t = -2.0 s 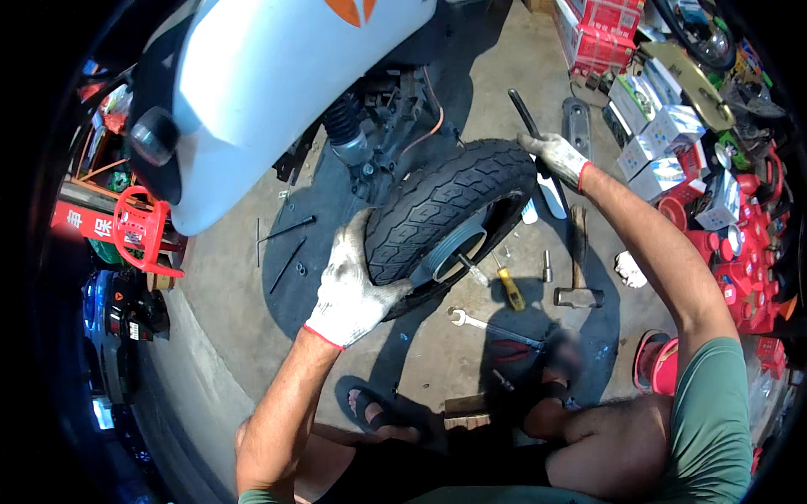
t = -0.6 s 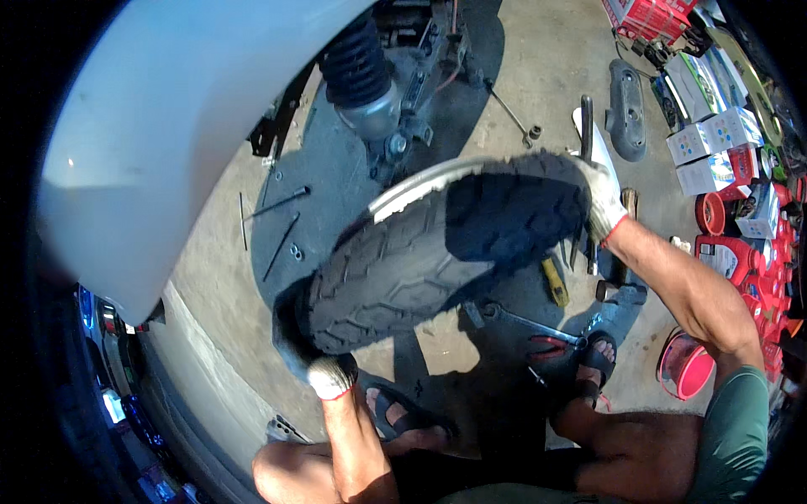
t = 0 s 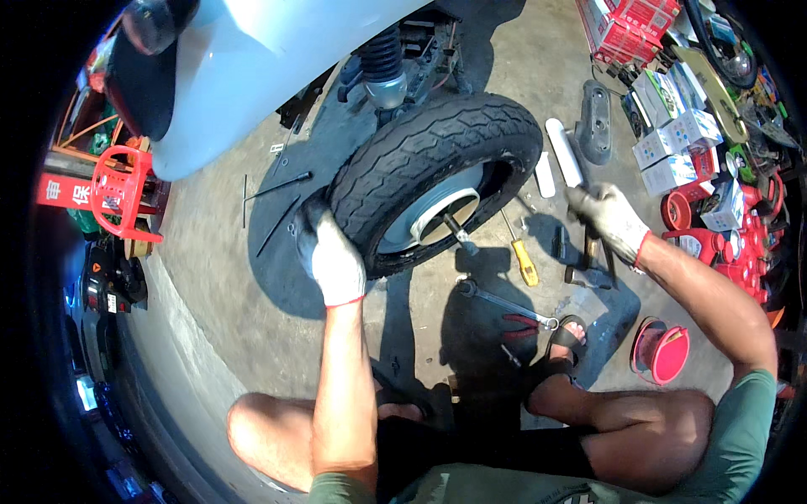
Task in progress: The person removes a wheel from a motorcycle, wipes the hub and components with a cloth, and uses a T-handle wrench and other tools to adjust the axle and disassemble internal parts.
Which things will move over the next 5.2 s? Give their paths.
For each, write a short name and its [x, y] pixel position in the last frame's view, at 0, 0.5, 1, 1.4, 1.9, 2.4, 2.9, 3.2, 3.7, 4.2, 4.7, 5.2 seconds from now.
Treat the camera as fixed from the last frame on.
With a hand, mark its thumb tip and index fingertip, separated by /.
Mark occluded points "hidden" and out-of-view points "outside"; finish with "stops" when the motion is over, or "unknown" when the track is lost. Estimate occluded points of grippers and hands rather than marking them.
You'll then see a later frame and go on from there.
scooter wheel with black tire: [435, 186] [443, 180] [445, 181] [445, 183] [448, 183] [441, 182] [443, 184] [453, 183] [437, 180] [441, 180] [436, 179] [432, 183]
dark steel tire lever: [593, 227] [521, 283] [557, 335] [528, 295] [508, 270] [482, 293] [446, 306] [428, 309] [420, 313] [398, 309] [375, 298] [369, 289]
left hand: [318, 208]/[315, 203] [409, 207]/[344, 173] [413, 224]/[346, 171] [403, 249]/[346, 179] [409, 248]/[351, 180] [399, 241]/[338, 183] [388, 240]/[336, 185] [393, 231]/[347, 170] [376, 227]/[329, 180] [385, 232]/[338, 184] [385, 234]/[327, 183] [383, 242]/[328, 194]
right hand: [565, 193]/[573, 212] [529, 304]/[531, 300] [547, 341]/[537, 337] [554, 325]/[543, 292] [527, 288]/[520, 274] [492, 312]/[490, 297] [442, 321]/[448, 323] [422, 316]/[429, 319] [412, 312]/[416, 325] [385, 322]/[383, 334] [356, 303]/[366, 312] [347, 314]/[347, 324]

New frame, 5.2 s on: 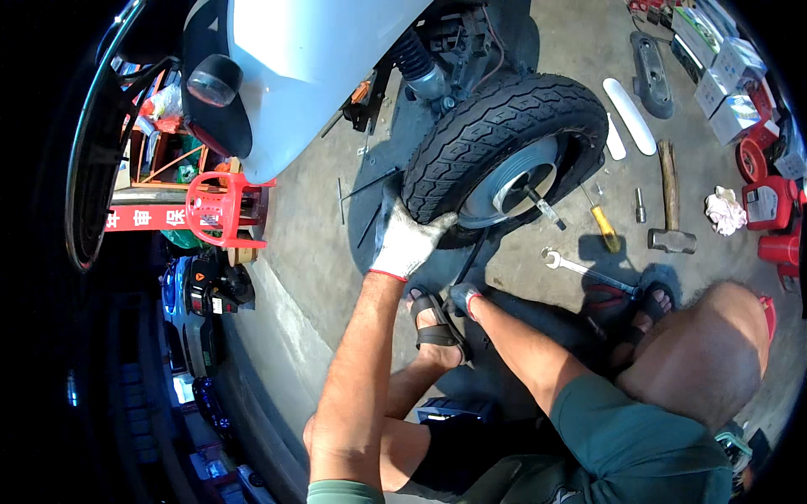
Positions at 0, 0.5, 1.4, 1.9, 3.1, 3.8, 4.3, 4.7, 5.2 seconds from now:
scooter wheel with black tire: [504, 160] [510, 148] [500, 162] [502, 168] [487, 177] stops
short thin black pry bar: [368, 227] [368, 227] [368, 227] [378, 214] [380, 267] [358, 262] [342, 236] [337, 231] [337, 231]
left hand: [455, 216]/[403, 180] [446, 219]/[395, 168] [374, 247]/[365, 239] [370, 248]/[369, 244] [375, 281]/[377, 282] [368, 286]/[367, 286] [345, 236]/[333, 234] [337, 234]/[326, 230] [337, 234]/[325, 228]
right hand: [444, 294]/[445, 304] [454, 227]/[449, 225] [490, 82]/[483, 75] [493, 82]/[485, 75] [442, 266]/[431, 259] [381, 253]/[380, 252] [357, 199]/[360, 194] [355, 132]/[354, 119] [356, 120]/[353, 115]

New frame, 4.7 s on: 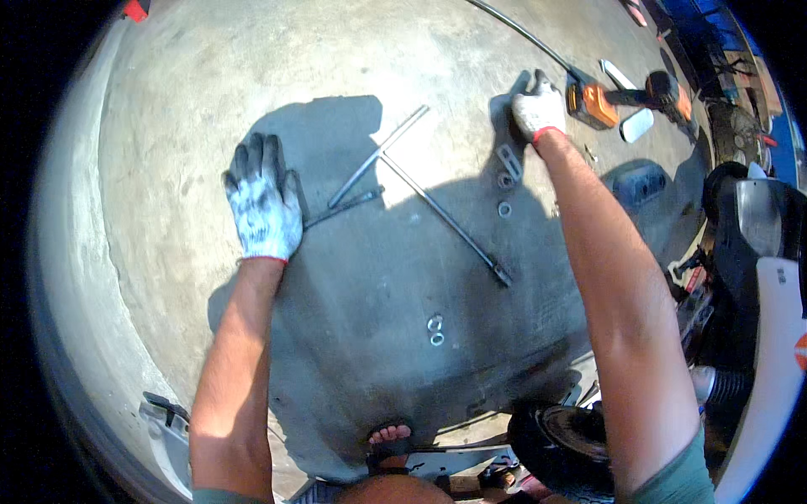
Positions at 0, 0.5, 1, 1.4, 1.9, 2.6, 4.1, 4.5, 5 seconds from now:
scooter wheel with black tire: [567, 447] [567, 447] [567, 447] [567, 447] [567, 447] [567, 447] [590, 431] stops
short thin black pry bar: [322, 217] [322, 217] [322, 217] [339, 266] [357, 312] [446, 457] stops
long steel tire lever: [527, 35] [520, 54] [430, 107] [335, 187] [410, 497] outside [530, 460] [538, 458] [535, 486]
left hand: [285, 173]/[270, 137] [286, 176]/[274, 136] [286, 162]/[271, 129] [307, 212]/[292, 181] [321, 314]/[312, 300] [559, 462]/[591, 425] [569, 463]/[628, 429] [568, 464]/[627, 428] [567, 459]/[621, 432]
right hand: [522, 88]/[538, 70] [525, 61]/[527, 47] [435, 94]/[438, 77] [346, 204]/[351, 186] [410, 492]/[411, 479] outside/[502, 500] [526, 454]/[518, 450] [533, 451]/[530, 446] [527, 481]/[516, 480]

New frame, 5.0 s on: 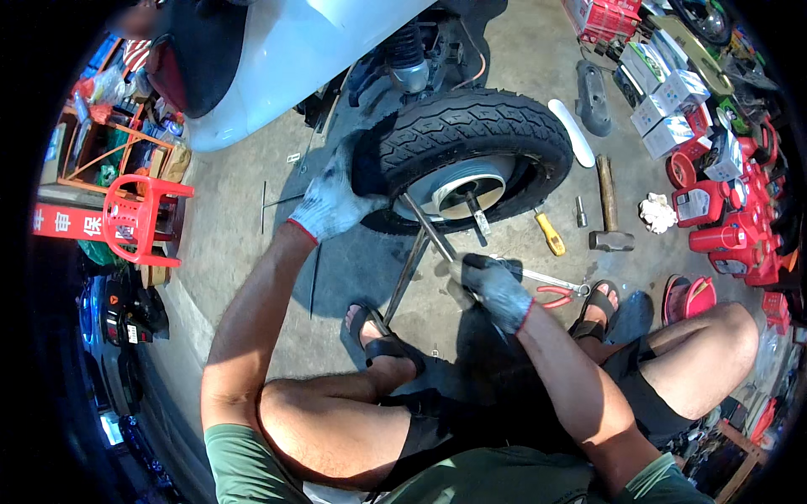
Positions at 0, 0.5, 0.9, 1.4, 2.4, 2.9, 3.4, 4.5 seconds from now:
long steel tire lever: [454, 260] [465, 267] [470, 246] [456, 264] [423, 302] [403, 304] [352, 301] [472, 235]
right hand: [455, 265]/[441, 274] [461, 278]/[456, 288] [465, 251]/[468, 252] [449, 276]/[448, 276] [421, 269]/[405, 277] [400, 267]/[390, 275] [355, 257]/[368, 278] [474, 239]/[458, 257]

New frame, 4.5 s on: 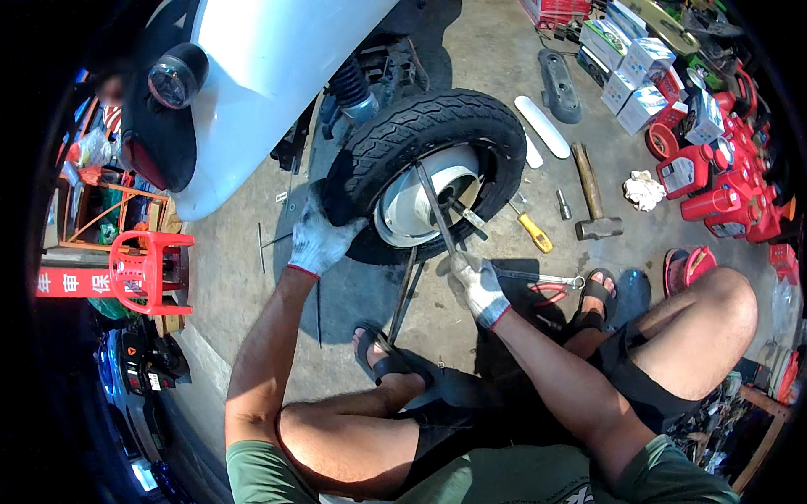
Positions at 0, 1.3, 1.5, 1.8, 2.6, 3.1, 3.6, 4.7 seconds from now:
scooter wheel with black tire: [425, 178] [425, 167] [432, 157] [430, 173] [427, 172] [422, 174] [416, 176] [410, 180]
long steel tire lever: [451, 249] [417, 274] [420, 194] [463, 269] [475, 225] [497, 229] [523, 221] [518, 72]
left hand: [362, 219]/[326, 182] [381, 176]/[346, 134] [376, 169]/[347, 127] [374, 170]/[345, 129] [376, 167]/[344, 128] [380, 167]/[343, 126] [387, 166]/[340, 124] [375, 181]/[331, 134]
right hand: [454, 254]/[442, 273] [398, 195]/[417, 206] [415, 159]/[398, 176] [447, 263]/[443, 277] [471, 223]/[467, 240] [493, 226]/[487, 242] [515, 207]/[509, 225] [524, 82]/[519, 73]

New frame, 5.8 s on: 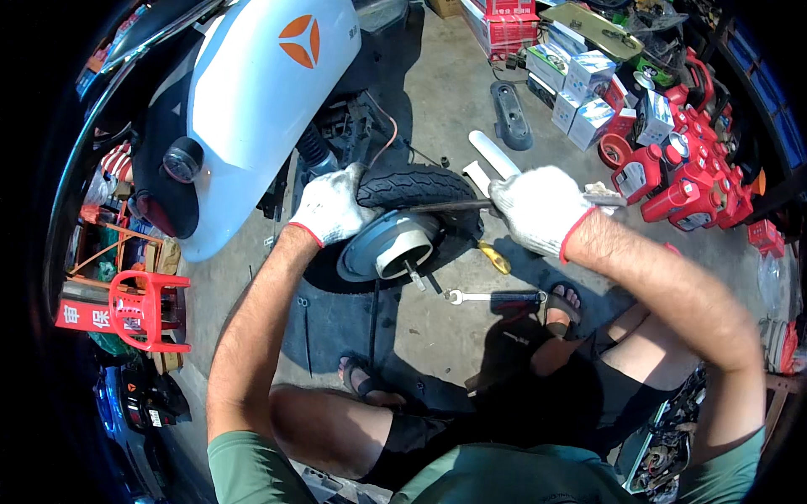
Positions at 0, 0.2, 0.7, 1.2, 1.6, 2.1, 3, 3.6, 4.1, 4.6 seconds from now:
scooter wheel with black tire: [396, 229] [396, 228] [394, 227] [390, 230] [385, 234] [386, 233] [379, 232] [391, 236] [391, 235] [383, 232]
long steel tire lever: [511, 203] [488, 260] [422, 290] [473, 289] [512, 258] [520, 187] [518, 209] [497, 220] [506, 229] [492, 259]
left hand: [380, 208]/[357, 177] [379, 205]/[357, 175] [378, 203]/[355, 175] [380, 208]/[354, 177] [375, 216]/[347, 181] [370, 220]/[344, 179] [342, 244]/[319, 193] [373, 222]/[360, 184] [369, 217]/[357, 180] [371, 211]/[359, 176]
right hand: [509, 212]/[510, 205] [479, 261]/[483, 262] [421, 279]/[415, 289] [460, 277]/[460, 293] [494, 254]/[504, 271] [519, 195]/[519, 189] [530, 217]/[530, 208] [503, 228]/[507, 224] [511, 238]/[510, 230] [480, 270]/[488, 265]

